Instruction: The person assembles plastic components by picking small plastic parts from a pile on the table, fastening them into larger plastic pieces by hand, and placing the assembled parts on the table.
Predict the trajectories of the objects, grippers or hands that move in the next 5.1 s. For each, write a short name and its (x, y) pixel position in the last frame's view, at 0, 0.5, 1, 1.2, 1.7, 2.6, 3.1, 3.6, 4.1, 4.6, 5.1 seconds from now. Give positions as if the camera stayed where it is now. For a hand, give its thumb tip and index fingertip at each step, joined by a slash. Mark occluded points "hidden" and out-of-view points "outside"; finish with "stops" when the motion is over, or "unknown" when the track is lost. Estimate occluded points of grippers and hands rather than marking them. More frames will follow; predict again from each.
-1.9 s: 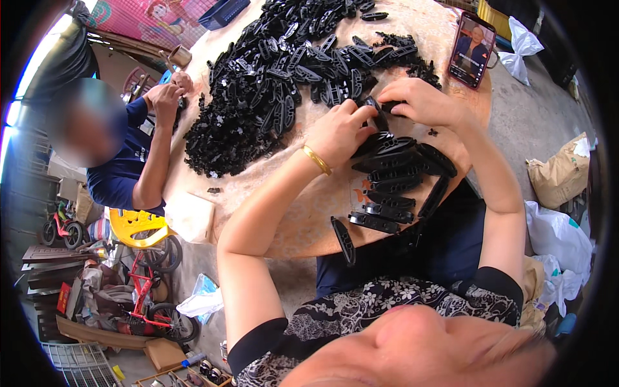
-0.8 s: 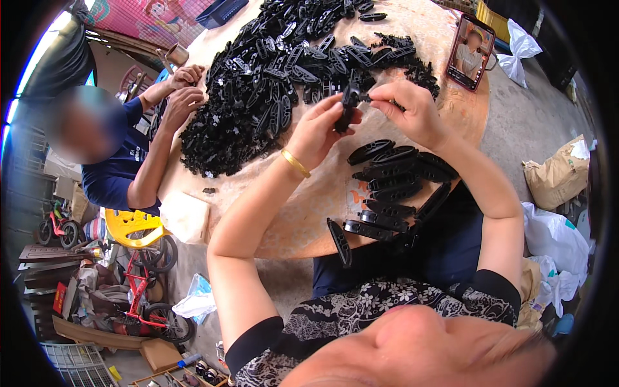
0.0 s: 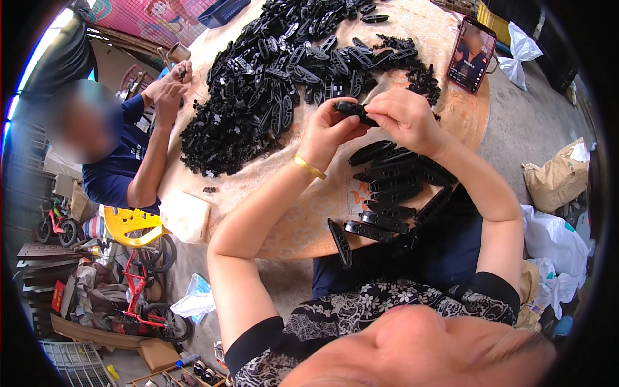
black oval plastic piece: (356, 112) (357, 117) (379, 163) (381, 146) stops
black oval plastic piece: hidden hidden hidden hidden (315, 95) (353, 117) (353, 109) (349, 112) (348, 114) (357, 116) (346, 135)
left hand: (357, 117)/(354, 100) (361, 125)/(358, 105) (384, 171)/(391, 146) (356, 117)/(351, 99) (320, 109)/(316, 98) (339, 107)/(355, 116) (359, 122)/(364, 103) (356, 112)/(355, 97) (358, 114)/(355, 101) (363, 129)/(361, 110) (322, 97)/(310, 86)
right hand: (374, 116)/(372, 109) (370, 127)/(365, 106) (391, 97)/(396, 82) (389, 112)/(387, 98) (379, 105)/(370, 92) (373, 107)/(369, 102) (378, 104)/(376, 98) (375, 115)/(372, 109) (374, 118)/(369, 110) (372, 118)/(365, 103) (362, 115)/(351, 108)

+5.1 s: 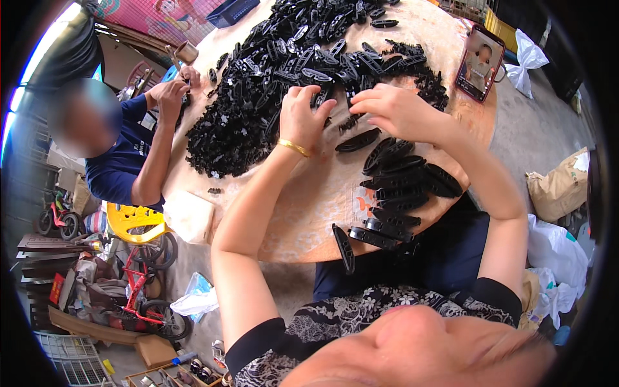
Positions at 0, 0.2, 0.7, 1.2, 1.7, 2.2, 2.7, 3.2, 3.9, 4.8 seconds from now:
black oval plastic piece: (320, 97) (324, 96) (342, 102) (335, 100) (337, 97) (342, 99) (339, 96) (348, 104) (355, 185) (355, 185)
black oval plastic piece: hidden hidden hidden hidden hidden hidden hidden hidden (295, 111) (329, 124)
left hand: (329, 102)/(318, 90) (329, 107)/(318, 94) (329, 113)/(327, 104) (343, 107)/(340, 96) (350, 112)/(344, 96) (346, 107)/(340, 92) (348, 102)/(342, 89) (354, 123)/(345, 89) (298, 122)/(284, 115) (337, 135)/(333, 116)
right hand: (369, 120)/(358, 114) (358, 120)/(359, 116) (357, 105)/(360, 94) (368, 90)/(365, 86) (362, 100)/(361, 93) (365, 102)/(362, 96) (359, 106)/(353, 84) (358, 104)/(350, 97) (357, 148)/(352, 139) (353, 126)/(351, 119)

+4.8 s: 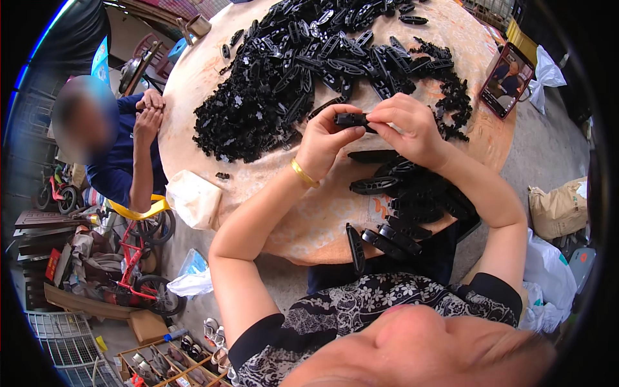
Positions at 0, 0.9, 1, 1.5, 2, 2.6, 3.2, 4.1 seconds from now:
black oval plastic piece: (354, 120) (356, 140) (359, 160) (358, 161) (358, 161) (358, 161) hidden hidden
black oval plastic piece: hidden hidden (297, 103) (336, 114) (352, 116) (347, 117) (374, 156) (372, 170)
left hand: (358, 130)/(355, 110) (333, 108)/(327, 92) (310, 107)/(301, 94) (336, 119)/(335, 102) (345, 119)/(343, 101) (352, 119)/(345, 103) (379, 167)/(380, 131) (351, 121)/(350, 99)
right hand: (377, 124)/(376, 117) (370, 146)/(366, 133) (369, 158)/(362, 147) (369, 124)/(360, 117) (373, 116)/(369, 106) (373, 130)/(366, 117) (407, 91)/(404, 81) (385, 94)/(380, 88)

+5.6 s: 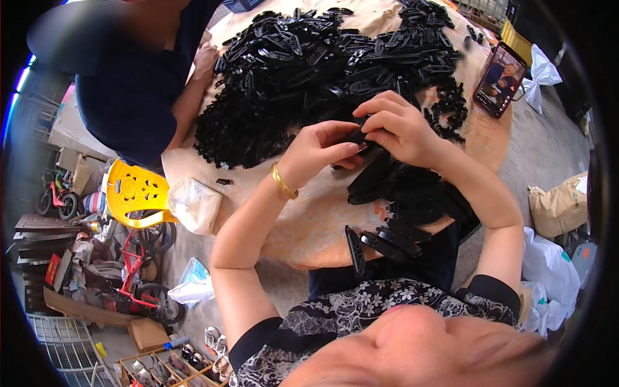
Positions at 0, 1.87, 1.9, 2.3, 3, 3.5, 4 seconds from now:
black oval plastic piece: (354, 138) (377, 163) (378, 162) (380, 157) (385, 148) hidden hidden
bunch of assembled black plastic pieces: (411, 201) (411, 201) (411, 201) (411, 201) (400, 212) (404, 223) (428, 248)
left hand: (354, 139)/(360, 131) (372, 171)/(382, 153) (371, 170)/(381, 153) (369, 168)/(382, 148) (372, 162)/(384, 133) (396, 222)/(419, 199) (355, 162)/(359, 143)
right hand: (370, 135)/(369, 126) (426, 114)/(428, 96) (431, 110)/(433, 93) (432, 118)/(438, 100) (405, 244)/(399, 217) (413, 219)/(407, 178) (436, 255)/(429, 229)

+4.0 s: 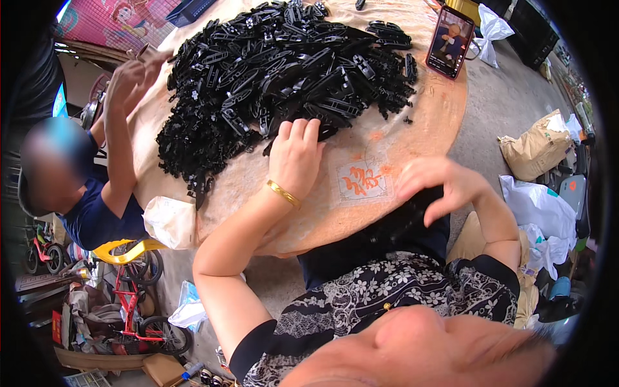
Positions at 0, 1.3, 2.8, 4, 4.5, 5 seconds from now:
black oval plastic piece: (308, 129) (320, 118) (321, 125) stops
left hand: (320, 144)/(319, 125) (310, 126)/(308, 104) (326, 137)/(326, 118) (316, 129)/(319, 120) (302, 122)/(317, 119) (317, 141)/(314, 120)
right hand: (421, 216)/(408, 192) (329, 100)/(324, 96) (333, 100)/(332, 94) (339, 127)/(326, 124) (333, 117)/(329, 114) (333, 134)/(322, 115)

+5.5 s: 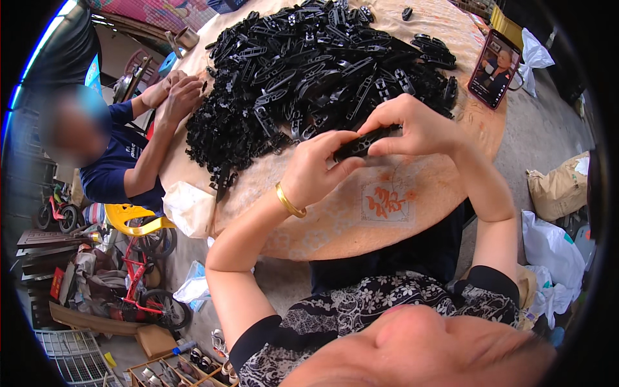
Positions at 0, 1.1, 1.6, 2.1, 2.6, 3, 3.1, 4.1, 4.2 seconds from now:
black oval plastic piece: (368, 142) (365, 173) (365, 173) (364, 172) (362, 165) stops
left hand: (356, 161)/(350, 128) outside/(104, 289) outside/(96, 294) outside/(66, 275) (222, 40)/(274, 20) (269, 40)/(290, 39) (272, 40)/(293, 40) (256, 39)/(290, 33) (267, 33)/(298, 31)
right hand: (373, 151)/(366, 134) (377, 180)/(369, 165) (377, 180)/(368, 164) (377, 179)/(368, 164) (375, 172)/(367, 157) stops

